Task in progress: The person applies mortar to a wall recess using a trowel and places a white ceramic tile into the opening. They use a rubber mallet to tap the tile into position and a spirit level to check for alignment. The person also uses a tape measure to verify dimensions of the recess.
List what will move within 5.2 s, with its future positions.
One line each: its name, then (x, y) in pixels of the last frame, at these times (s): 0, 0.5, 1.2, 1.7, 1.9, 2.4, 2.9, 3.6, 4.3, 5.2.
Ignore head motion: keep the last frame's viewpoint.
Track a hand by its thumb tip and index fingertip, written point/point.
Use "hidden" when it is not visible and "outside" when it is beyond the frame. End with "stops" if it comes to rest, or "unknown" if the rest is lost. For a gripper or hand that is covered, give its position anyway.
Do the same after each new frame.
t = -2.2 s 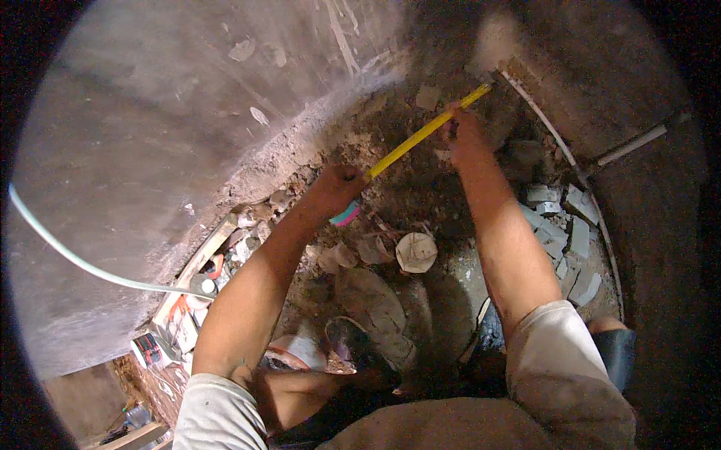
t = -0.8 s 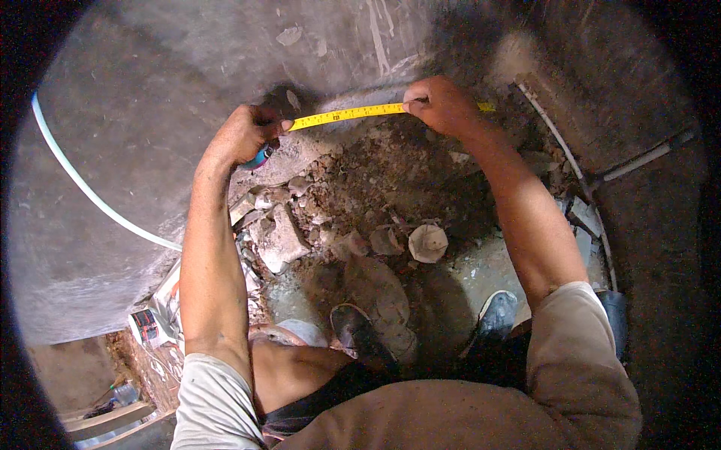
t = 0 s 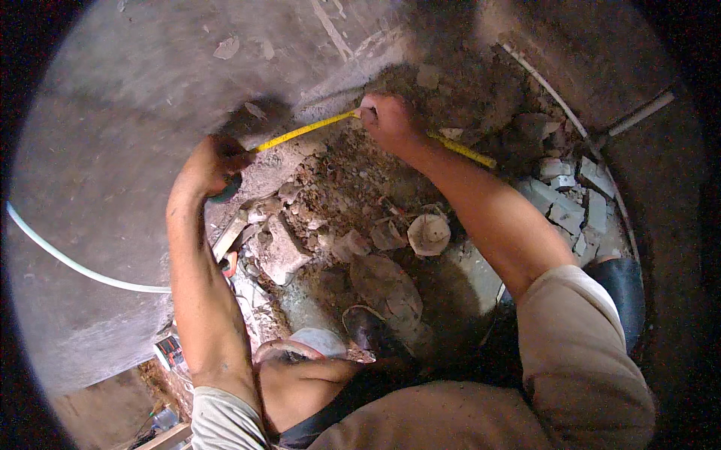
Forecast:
yellow tape measure with pink and blue case: (306, 128) (280, 97) (311, 29) (315, 32) outside hidden outside outside hidden hidden
left hand: (252, 158)/(240, 158) (224, 114)/(213, 115) (232, 7)/(222, 7) outside unknown
right hand: (358, 112)/(364, 111) (342, 87)/(345, 86) (339, 51)/(344, 52) (353, 61)/(360, 64) (355, 56)/(361, 59) (353, 55)/(361, 57) (357, 57)/(363, 63) stops

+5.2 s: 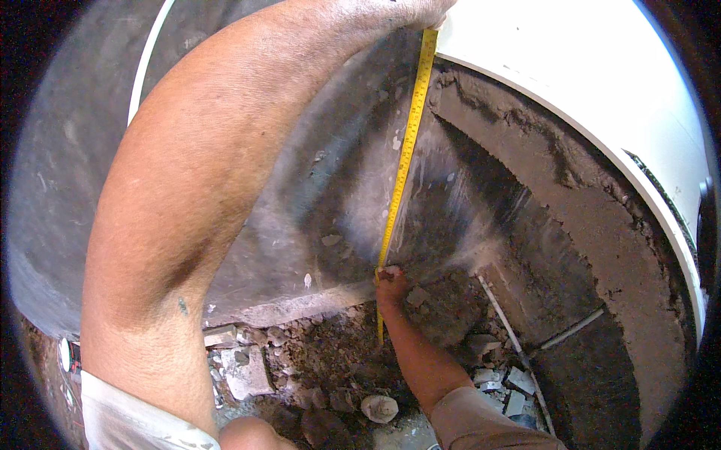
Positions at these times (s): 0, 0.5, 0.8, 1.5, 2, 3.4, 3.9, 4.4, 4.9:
yellow tape measure with pink and blue case: (410, 135) (412, 139) (388, 152) outside hidden hidden hidden hidden hidden
left hand: (426, 8)/outside (432, 4)/(422, 8) (395, 71)/(381, 57) unknown
right hand: (380, 268)/(381, 272) (379, 271)/(381, 273) (391, 299)/(395, 296) outside unknown

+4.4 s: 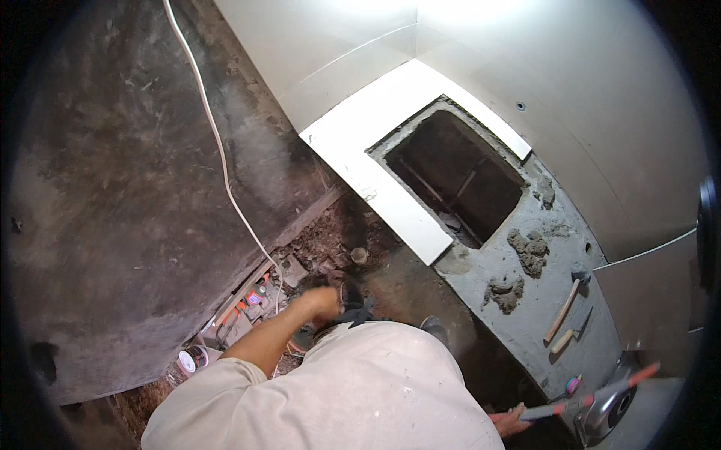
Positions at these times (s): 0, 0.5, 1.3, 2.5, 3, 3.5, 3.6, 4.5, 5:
orange and grey spirit level: (569, 405) (536, 269) (524, 201) (465, 165) (408, 155) (398, 164) (389, 153) (374, 131) (271, 181)
left hand: (341, 308)/(330, 313) (400, 152)/(390, 134) (392, 95)/(382, 83) (229, 241)/(238, 245) (195, 208)/(173, 212) (274, 295)/(285, 303) (251, 256)/(270, 264) (362, 164)/(362, 166) (265, 220)/(256, 225)
right hand: (526, 402)/(529, 410) (468, 344)/(493, 336) (500, 251)/(523, 237) (448, 247)/(461, 229) (421, 244)/(418, 222) (428, 234)/(407, 216) (413, 224)/(404, 206) (414, 101)/(401, 102) (402, 95)/(417, 83)

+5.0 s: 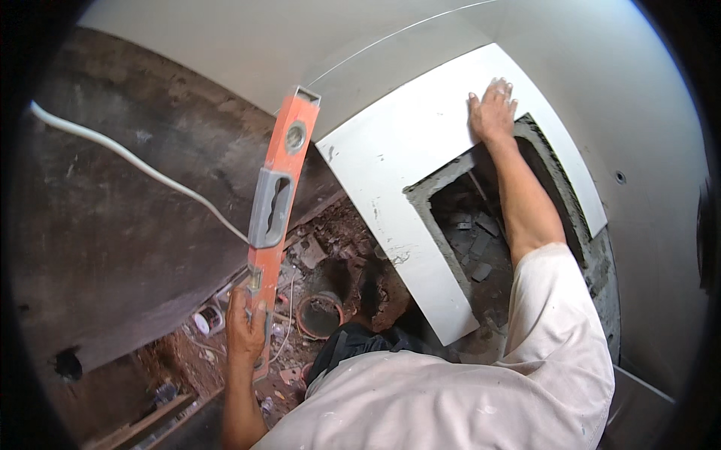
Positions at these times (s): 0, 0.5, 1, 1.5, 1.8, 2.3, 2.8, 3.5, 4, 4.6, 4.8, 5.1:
orange and grey spirit level: (265, 259) (256, 283) (349, 157) (416, 89) (416, 91) (418, 91) (418, 91) (418, 91) (418, 91) (421, 101) (420, 101) (413, 100)
left hand: (262, 302)/(253, 301) (256, 319)/(247, 319) (328, 190)/(318, 184) (402, 108)/(387, 101) (403, 108)/(389, 98) (325, 92)/(325, 83) (250, 45)/(251, 29) (187, 92)/(181, 85) (189, 101)/(189, 85) (281, 107)/(280, 96) (316, 188)/(307, 185) (317, 193)/(296, 189)
right hand: (469, 98)/(493, 83) (345, 157)/(352, 133) (427, 328)/(426, 320) (478, 325)/(479, 320) (486, 315)/(487, 311) (491, 289)/(494, 299) (488, 257)/(492, 266) (492, 239)/(491, 244) (518, 189)/(517, 187) (515, 56)/(518, 47) (515, 59)/(516, 54) (515, 59)/(515, 54)

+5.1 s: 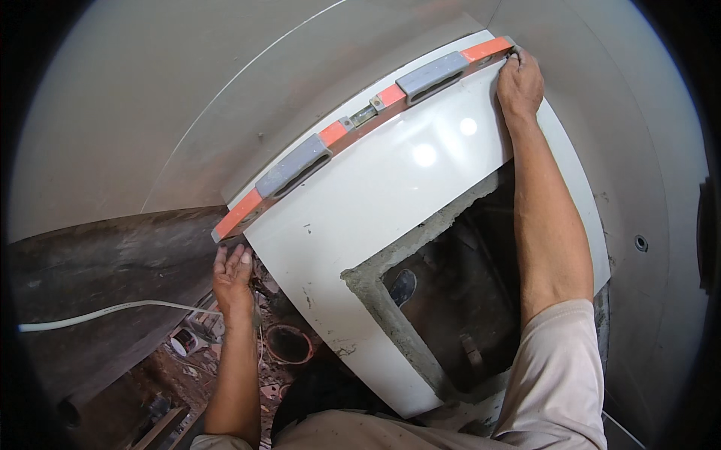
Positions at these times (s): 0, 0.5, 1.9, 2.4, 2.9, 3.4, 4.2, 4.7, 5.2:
rubber mallet with wooden handle: (550, 420) (550, 420) (550, 420) (550, 420) (550, 420) (549, 419) outside outside outside
left hand: (246, 256)/(226, 246) (234, 240)/(229, 230) (236, 250)/(226, 239) (268, 374)/(266, 371) (273, 335)/(275, 332) (277, 364)/(276, 356) outside/(468, 449) outside (340, 331)/(321, 303)
right hand: (516, 56)/(515, 49) (514, 55)/(513, 48) (516, 56)/(515, 48) (530, 249)/(521, 245) outside (537, 414)/(551, 412) outside outside (377, 446)/(394, 426)

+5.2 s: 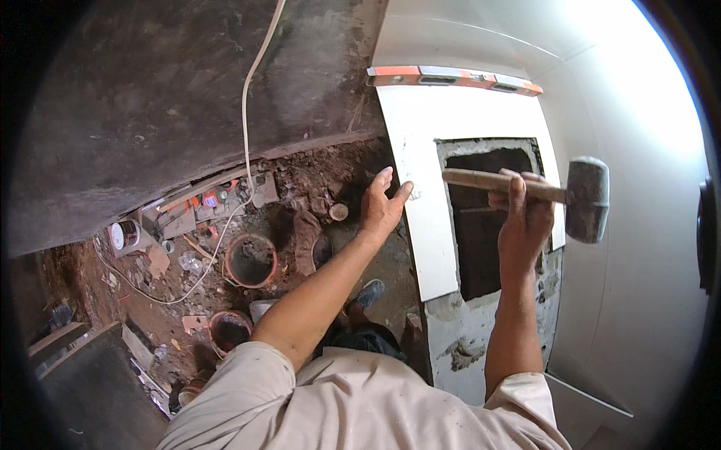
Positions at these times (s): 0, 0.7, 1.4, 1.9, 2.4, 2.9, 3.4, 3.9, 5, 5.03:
rubber mallet with wooden handle: (541, 191) (473, 87) (466, 83) (461, 80) (471, 83) (462, 87) (465, 94) (472, 112) (454, 370) (452, 371)
left hand: (413, 186)/(392, 170) (401, 170)/(398, 176) (401, 172)/(397, 178) (402, 172)/(397, 180) (402, 172)/(398, 179) (402, 172)/(397, 179) (401, 170)/(397, 178) (403, 170)/(398, 177) (390, 159)/(379, 169) (390, 159)/(378, 169)
right hand: (517, 181)/(517, 179) (448, 89)/(454, 93) (446, 86)/(449, 91) (439, 82)/(442, 86) (442, 85)/(441, 89) (438, 88)/(438, 91) (440, 97)/(440, 98) (446, 115)/(445, 113) (459, 367)/(449, 365) (457, 368)/(448, 366)

